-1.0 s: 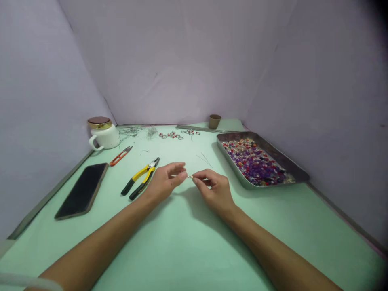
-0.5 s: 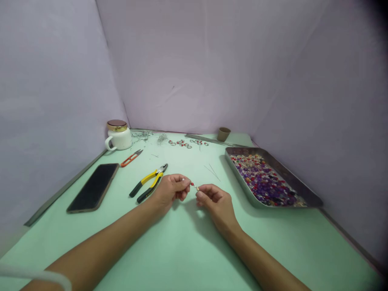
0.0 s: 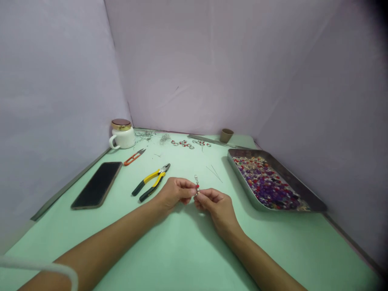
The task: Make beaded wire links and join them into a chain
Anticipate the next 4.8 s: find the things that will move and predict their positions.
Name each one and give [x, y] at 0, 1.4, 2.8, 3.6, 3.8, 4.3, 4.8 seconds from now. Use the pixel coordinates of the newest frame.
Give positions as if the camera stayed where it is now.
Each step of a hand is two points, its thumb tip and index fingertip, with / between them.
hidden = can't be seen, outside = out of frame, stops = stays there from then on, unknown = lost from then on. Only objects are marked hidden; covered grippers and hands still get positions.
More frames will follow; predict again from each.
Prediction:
left hand: [197, 191]/[196, 191] [196, 197]/[196, 200] [198, 193]/[196, 196] [200, 193]/[199, 194] [199, 194]/[199, 195] [198, 196]/[199, 199] [200, 188]/[200, 190]

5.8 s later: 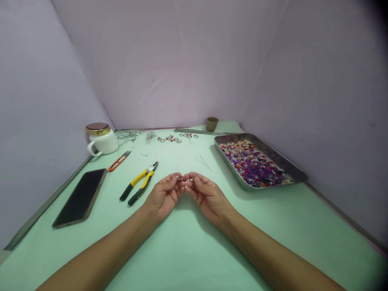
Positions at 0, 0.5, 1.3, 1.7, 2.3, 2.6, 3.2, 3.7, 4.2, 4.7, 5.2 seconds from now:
beaded wire link: [186, 179] [190, 180] [185, 188] [187, 190] [186, 192] [187, 192] [190, 194] [190, 193] [190, 194] [191, 194] [187, 180]
left hand: [179, 179]/[181, 176] [181, 178]/[181, 176] [183, 187]/[184, 189] [184, 188]/[183, 192] [187, 189]/[184, 192] [188, 188]/[186, 191] [190, 188]/[188, 189] [192, 191]/[190, 193] [192, 190]/[189, 193] [191, 190]/[189, 192] [182, 178]/[183, 182]
right hand: [195, 177]/[192, 176] [191, 181]/[189, 186] [186, 191]/[184, 189] [188, 185]/[188, 189] [187, 191]/[187, 188] [188, 189]/[191, 187] [189, 189]/[194, 185] [191, 184]/[200, 181] [192, 186]/[191, 182] [192, 186]/[192, 189] [190, 182]/[191, 182]

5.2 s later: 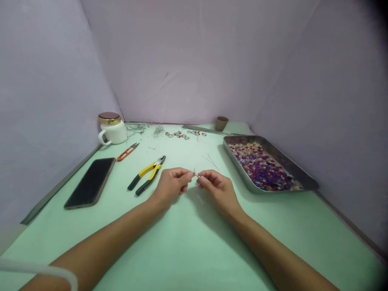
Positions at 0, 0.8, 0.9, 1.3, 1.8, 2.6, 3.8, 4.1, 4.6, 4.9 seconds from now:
beaded wire link: [196, 175] [200, 162] [199, 160] [199, 159] [199, 160] [200, 161] [197, 164] stops
yellow and black pliers: [150, 172] [160, 163] [157, 165] [177, 171] [178, 170] [185, 174] [174, 175] [174, 179] [176, 177] [177, 177]
left hand: [191, 173]/[191, 177] [155, 175]/[153, 176] [159, 173]/[160, 173] [171, 195]/[176, 184] [168, 195]/[180, 182] [173, 196]/[185, 184] [169, 196]/[184, 178] [168, 199]/[182, 186] stops
right hand: [200, 178]/[200, 178] [203, 159]/[200, 160] [202, 160]/[199, 162] [201, 157]/[200, 162] [200, 158]/[200, 163] [201, 160]/[201, 165] [200, 163]/[199, 166] stops

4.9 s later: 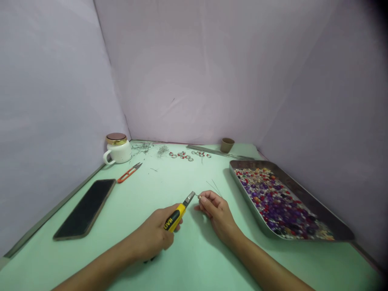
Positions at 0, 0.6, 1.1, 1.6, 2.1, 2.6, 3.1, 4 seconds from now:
yellow and black pliers: [176, 217] [176, 218] [176, 217] [181, 212] [173, 225] [180, 213] [172, 225] [172, 223]
left hand: [166, 241]/[182, 226] [166, 240]/[181, 230] [165, 239]/[178, 230] [166, 239]/[179, 203] [161, 247]/[181, 228] [164, 240]/[179, 203] [160, 246]/[183, 227] [158, 244]/[181, 224]
right hand: [201, 197]/[200, 200] [201, 197]/[196, 203] [198, 199]/[193, 204] [197, 200]/[194, 211] [200, 199]/[197, 209] [197, 201]/[196, 214] [200, 201]/[197, 213] [198, 200]/[194, 207]

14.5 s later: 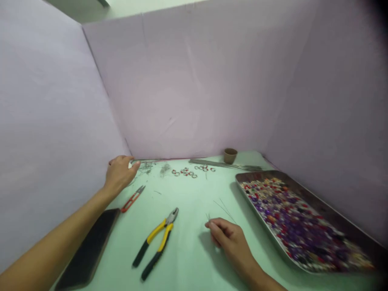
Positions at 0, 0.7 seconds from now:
beaded wire link: [209, 219] [207, 232]
left hand: [143, 166]/[141, 163] [164, 247]/[158, 240]
right hand: [211, 223]/[208, 233] [210, 236]/[206, 244]

